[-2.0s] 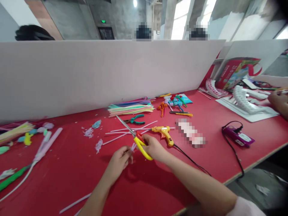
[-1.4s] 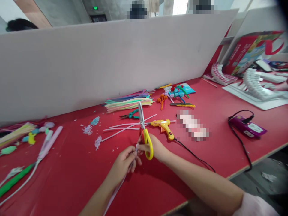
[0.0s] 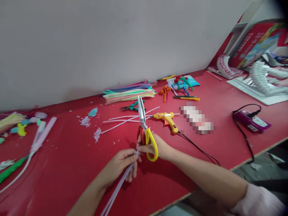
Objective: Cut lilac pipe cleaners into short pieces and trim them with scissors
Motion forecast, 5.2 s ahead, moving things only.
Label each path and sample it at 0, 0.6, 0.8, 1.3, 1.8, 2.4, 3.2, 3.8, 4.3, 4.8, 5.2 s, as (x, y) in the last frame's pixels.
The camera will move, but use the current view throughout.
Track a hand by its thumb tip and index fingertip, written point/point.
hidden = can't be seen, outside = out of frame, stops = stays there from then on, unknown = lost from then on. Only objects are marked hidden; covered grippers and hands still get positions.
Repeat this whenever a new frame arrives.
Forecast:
yellow and red handled scissors: (145, 128) (146, 128) (146, 128) (145, 132) (156, 144) (146, 158) (149, 162) (146, 155) (141, 135) (159, 120) (152, 126)
lilac pipe cleaner: (118, 186) (114, 197) (113, 197) (117, 198) (115, 193) (110, 195) (110, 201) (114, 195) (107, 196) (117, 92) (128, 105)
lilac pipe cleaner: (121, 186) (116, 196) (115, 196) (116, 198) (110, 196) (103, 198) (102, 198) (105, 192) (114, 189) (137, 175) (120, 181)
left hand: (138, 155)/(140, 162) (137, 150)/(138, 155) (136, 150)/(138, 154) (138, 151)/(138, 156) (129, 145)/(130, 148) (121, 146)/(123, 150) (121, 149)/(124, 153) (118, 148)/(121, 150) (127, 148)/(129, 151) (94, 105)/(94, 104) (143, 143)/(146, 146)
right hand: (138, 150)/(140, 144) (139, 145)/(143, 140) (139, 147)/(141, 142) (139, 146)/(142, 143) (154, 151)/(159, 147) (144, 168)/(154, 168) (147, 172)/(155, 173) (142, 161)/(152, 166) (136, 148)/(141, 151) (151, 133)/(154, 137) (144, 138)/(148, 144)

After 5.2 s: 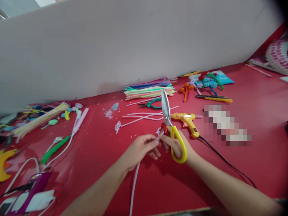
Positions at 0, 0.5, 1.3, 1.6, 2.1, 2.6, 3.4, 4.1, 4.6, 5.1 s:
yellow and red handled scissors: (170, 125) (164, 144) (161, 158) (160, 157) (151, 151) (151, 152) (149, 135) (156, 151) (154, 153) (152, 144)
lilac pipe cleaner: (136, 173) (127, 175) (126, 179) (126, 178) (127, 179) (126, 181) (122, 185) (127, 179) (128, 179) (130, 181)
left hand: (159, 141)/(162, 145) (141, 138)/(143, 141) (137, 142)/(142, 144) (138, 142)/(142, 144) (137, 141)/(137, 146) (138, 142)/(137, 148) (144, 150)/(143, 155) (133, 139)/(135, 141) (135, 140)/(137, 143) (137, 141)/(137, 148)
right hand: (160, 137)/(164, 143) (159, 155)/(170, 157) (156, 168)/(169, 173) (155, 166)/(168, 172) (144, 152)/(157, 166) (146, 152)/(159, 167) (145, 146)/(153, 154) (152, 158)/(162, 165) (149, 159)/(160, 167) unknown

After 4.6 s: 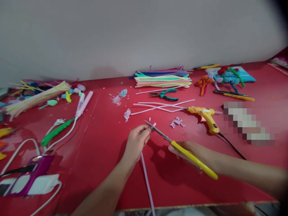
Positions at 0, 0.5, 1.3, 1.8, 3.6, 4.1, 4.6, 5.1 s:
yellow and red handled scissors: (174, 144) (171, 134) (168, 121) (174, 141) (168, 139) (168, 140) (168, 128) (168, 121)
lilac pipe cleaner: (145, 169) (144, 170) (141, 170) (141, 167) (140, 170) (140, 172) (137, 173) (136, 170)
left hand: (151, 129)/(153, 132) (150, 131)/(150, 138) (159, 136)/(159, 141) (148, 126)/(150, 129) (149, 130)/(150, 136) (149, 131)/(149, 138) (157, 133)/(157, 137) (161, 138)/(159, 142)

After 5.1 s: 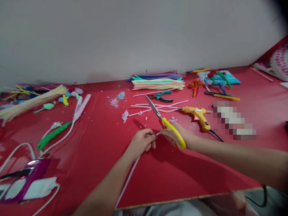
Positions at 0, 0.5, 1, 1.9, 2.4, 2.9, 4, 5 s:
yellow and red handled scissors: (163, 120) (173, 134) (171, 141) (169, 139) (165, 137) hidden (161, 120) (167, 123)
lilac pipe cleaner: (134, 167) (138, 162) (138, 164) (140, 165) (139, 166) (139, 165) (136, 166) (141, 161)
left hand: (158, 136)/(156, 140) (146, 127)/(147, 129) (149, 128)/(150, 130) (149, 128)/(150, 132) (148, 129)/(149, 132) (149, 130)/(147, 136) (158, 135)/(158, 139) (161, 136)/(161, 139)
right hand: (160, 132)/(168, 137) (170, 142)/(177, 148) (169, 147)/(174, 155) (165, 143)/(175, 155) (165, 151)/(172, 152) unknown

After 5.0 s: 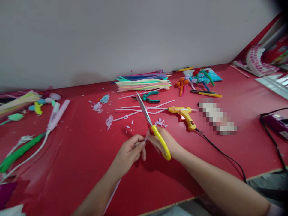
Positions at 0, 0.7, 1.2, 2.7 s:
yellow and red handled scissors: (153, 127) (155, 125) (158, 122) (142, 129)
lilac pipe cleaner: (123, 174) (130, 167) (147, 169) (134, 156)
left hand: (145, 142)/(147, 145) (145, 144)/(145, 147) (149, 155)/(152, 152) (140, 145)/(138, 149)
right hand: (148, 137)/(150, 140) (150, 134)/(153, 140) (152, 132)/(155, 137) (143, 143)/(144, 141)

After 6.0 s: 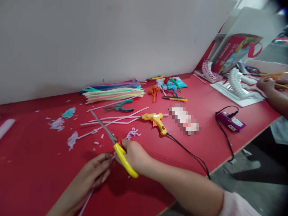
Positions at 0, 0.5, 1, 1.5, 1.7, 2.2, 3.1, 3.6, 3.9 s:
yellow and red handled scissors: (116, 145) (126, 137) (123, 141) stops
lilac pipe cleaner: (93, 188) (81, 209) (79, 209) (78, 207) stops
left hand: (112, 162)/(116, 157) (61, 151)/(93, 134) (67, 151)/(97, 135) (61, 153)/(100, 136) (56, 154)/(100, 136) (58, 154)/(100, 136) (87, 174)/(74, 179) (89, 170)/(76, 175) (88, 172)/(74, 178)
right hand: (116, 157)/(120, 154) (120, 151)/(127, 155) (118, 154)/(124, 158) (117, 154)/(122, 157) (117, 154)/(123, 157) (117, 154)/(123, 156) stops

